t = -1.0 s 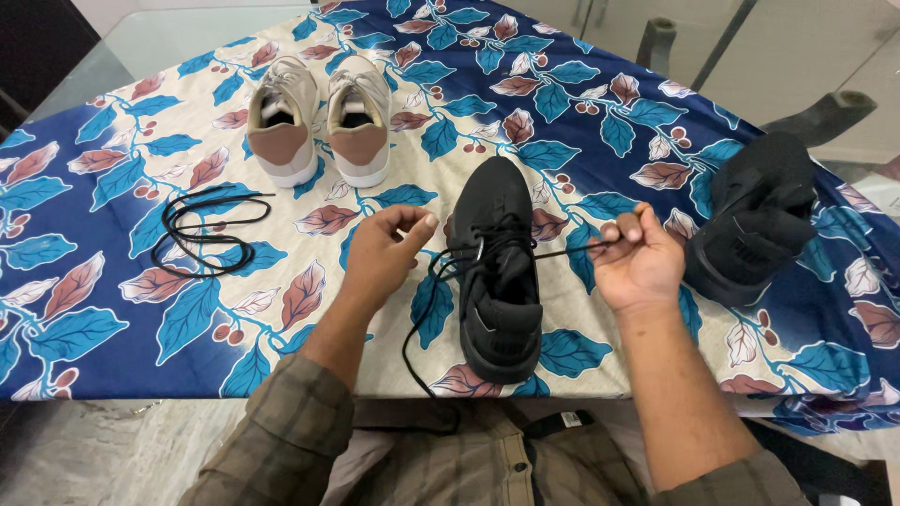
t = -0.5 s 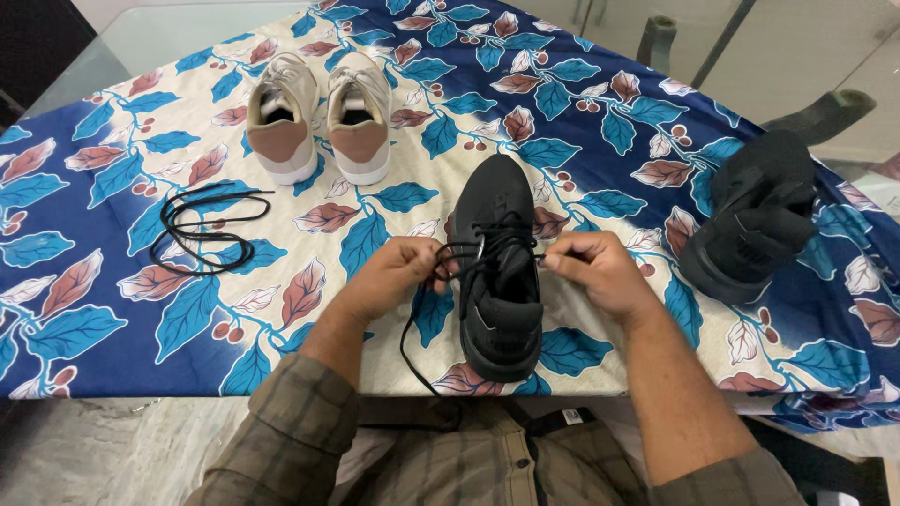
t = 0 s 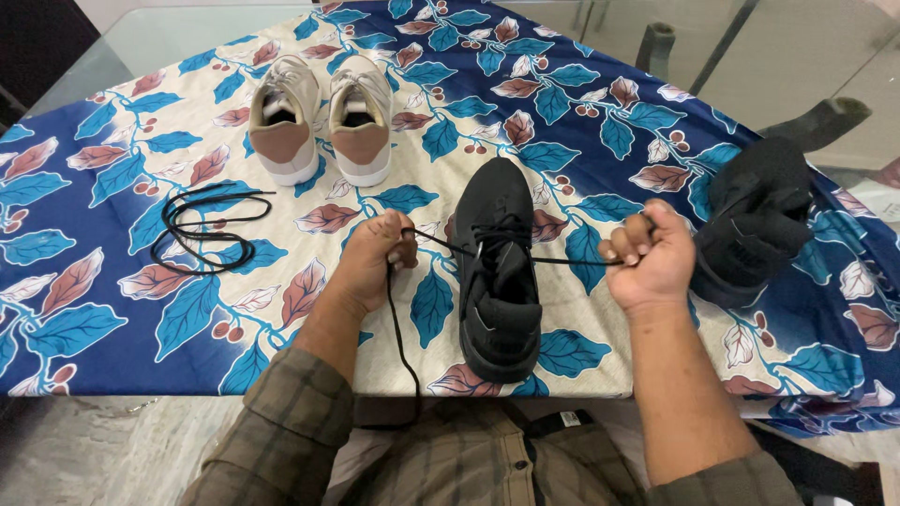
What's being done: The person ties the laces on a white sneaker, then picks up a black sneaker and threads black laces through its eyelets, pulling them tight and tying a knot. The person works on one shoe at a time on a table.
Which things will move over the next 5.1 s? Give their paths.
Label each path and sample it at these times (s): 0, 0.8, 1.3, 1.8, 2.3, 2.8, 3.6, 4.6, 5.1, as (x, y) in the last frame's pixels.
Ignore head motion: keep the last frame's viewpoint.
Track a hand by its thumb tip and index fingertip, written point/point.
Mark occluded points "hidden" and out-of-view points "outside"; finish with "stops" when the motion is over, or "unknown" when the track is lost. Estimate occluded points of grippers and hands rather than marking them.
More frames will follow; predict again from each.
black shoelace threaded in a black sneaker: (496, 249) (499, 246) (502, 246) (500, 243) (501, 245) (502, 214) (499, 223) (504, 220) (503, 244)
left hand: (387, 207)/(407, 236) (347, 198)/(326, 195) (448, 253)/(453, 268) (406, 198)/(426, 197) (303, 193)/(315, 182) (491, 221)/(497, 209) (499, 231)/(490, 219) (413, 198)/(422, 214) (361, 206)/(373, 226)
right hand: (654, 208)/(652, 222) (584, 221)/(603, 215) (548, 257)/(566, 278) (591, 204)/(563, 211) (673, 195)/(654, 189) (508, 220)/(506, 220) (504, 209)/(529, 188) (646, 188)/(602, 190) (642, 208)/(644, 208)

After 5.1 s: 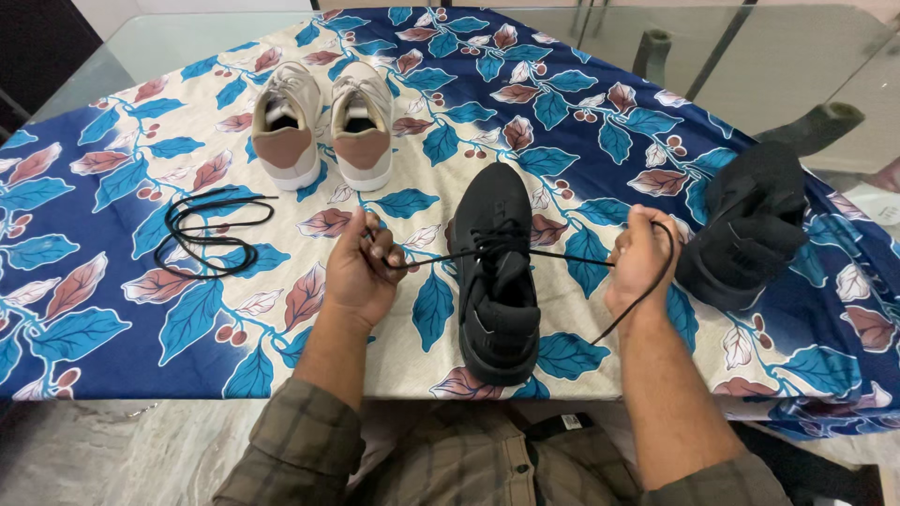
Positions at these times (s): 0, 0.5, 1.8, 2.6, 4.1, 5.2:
black shoelace threaded in a black sneaker: (498, 247) (497, 244) (499, 244) (497, 246) (501, 225) (504, 232)
left hand: (358, 211)/(370, 230) (376, 227)/(343, 215) (421, 234)/(423, 256) (375, 218)/(403, 234) (493, 217)/(498, 195) (494, 219)/(488, 211)
right hand: (634, 212)/(635, 212) (577, 244)/(592, 216) (653, 221)/(641, 236) (707, 215)/(677, 226) (507, 233)/(485, 224) (510, 241)/(504, 230)

